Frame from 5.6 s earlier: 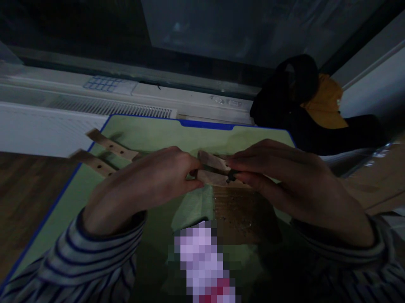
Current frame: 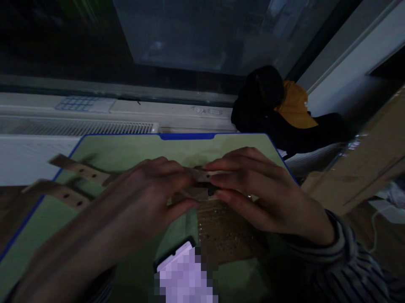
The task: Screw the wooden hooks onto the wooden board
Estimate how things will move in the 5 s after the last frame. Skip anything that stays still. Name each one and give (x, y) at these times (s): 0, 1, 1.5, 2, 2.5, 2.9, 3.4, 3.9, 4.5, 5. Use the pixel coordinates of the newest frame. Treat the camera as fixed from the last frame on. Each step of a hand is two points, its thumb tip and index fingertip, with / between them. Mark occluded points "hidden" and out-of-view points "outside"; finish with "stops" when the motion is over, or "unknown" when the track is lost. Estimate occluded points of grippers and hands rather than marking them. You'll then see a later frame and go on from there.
left hand: (203, 198)/(204, 186) (215, 191)/(211, 195) (216, 192)/(214, 194) (218, 193)/(217, 198) (216, 192)/(214, 196) (213, 191)/(207, 193) (214, 193)/(210, 198) (214, 192)/(212, 198) (216, 196)/(211, 198) (211, 192)/(208, 195)
right hand: (222, 198)/(212, 184) (220, 201)/(209, 187) (223, 201)/(215, 185) (221, 199)/(214, 182) (225, 202)/(208, 188) (220, 201)/(208, 187) (220, 200)/(209, 182) (222, 204)/(206, 187) (220, 204)/(207, 182) (214, 202)/(207, 183)

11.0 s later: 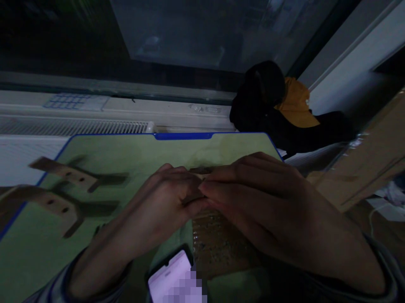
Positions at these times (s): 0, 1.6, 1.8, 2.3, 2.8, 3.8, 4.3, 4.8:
black-handled screwdriver: hidden hidden hidden (214, 197) hidden hidden hidden (228, 181)
left hand: (205, 195)/(203, 205) (212, 200)/(200, 208) (208, 198)/(195, 210) (210, 199)/(200, 206) unknown
right hand: (217, 208)/(203, 192) (221, 209)/(205, 193) (214, 209)/(206, 195) (214, 212)/(202, 188) (215, 205)/(201, 196) (212, 210)/(206, 201) unknown

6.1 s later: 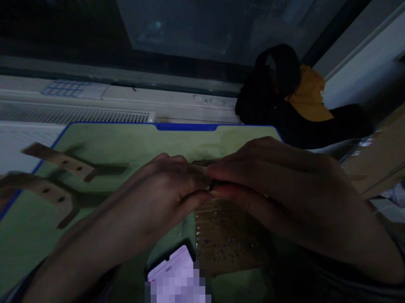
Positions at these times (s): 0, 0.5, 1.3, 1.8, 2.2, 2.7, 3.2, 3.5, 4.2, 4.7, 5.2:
black-handled screwdriver: (216, 183) (216, 181) (277, 203) (307, 214) (288, 225) (288, 233) (286, 230) stops
small metal screw: hidden hidden hidden hidden hidden hidden hidden hidden (66, 261) outside outside
left hand: (206, 192)/(203, 201) (205, 189)/(206, 200) (193, 175)/(205, 165) (142, 205)/(150, 186) (110, 268)/(115, 257) (50, 301)/(68, 279) (75, 254)/(86, 241) (82, 248)/(97, 237) (60, 269)/(70, 260) outside/(105, 294) outside
right hand: (222, 197)/(210, 178) (221, 196)/(219, 186) unknown

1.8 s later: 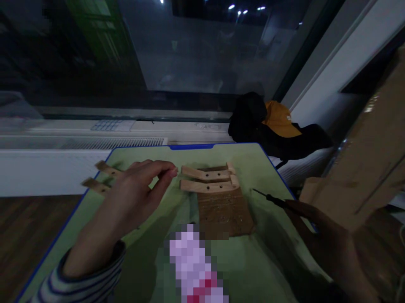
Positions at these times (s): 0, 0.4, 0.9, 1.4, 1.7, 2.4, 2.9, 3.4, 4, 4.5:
black-handled screwdriver: (280, 203) (272, 216) (268, 219) stops
small metal screw: hidden hidden hidden hidden hidden (122, 226) (157, 243) (193, 231) (218, 239) (251, 176)
left hand: (175, 176)/(175, 173) (152, 222)/(151, 223) (116, 246)/(119, 243) (123, 227)/(127, 223) (126, 226)/(132, 222) (121, 229)/(122, 229) (150, 237)/(155, 225) (170, 227)/(177, 216) (181, 206)/(184, 201) (176, 194)/(172, 183)
right hand: (291, 215)/(289, 205) (282, 240)/(279, 225) (279, 246)/(272, 231) (184, 265)/(174, 257) (177, 259)/(168, 254) (177, 258)/(166, 252) (172, 259)/(163, 246) (199, 238)/(193, 230) (222, 243)/(215, 238) (254, 186)/(250, 176)

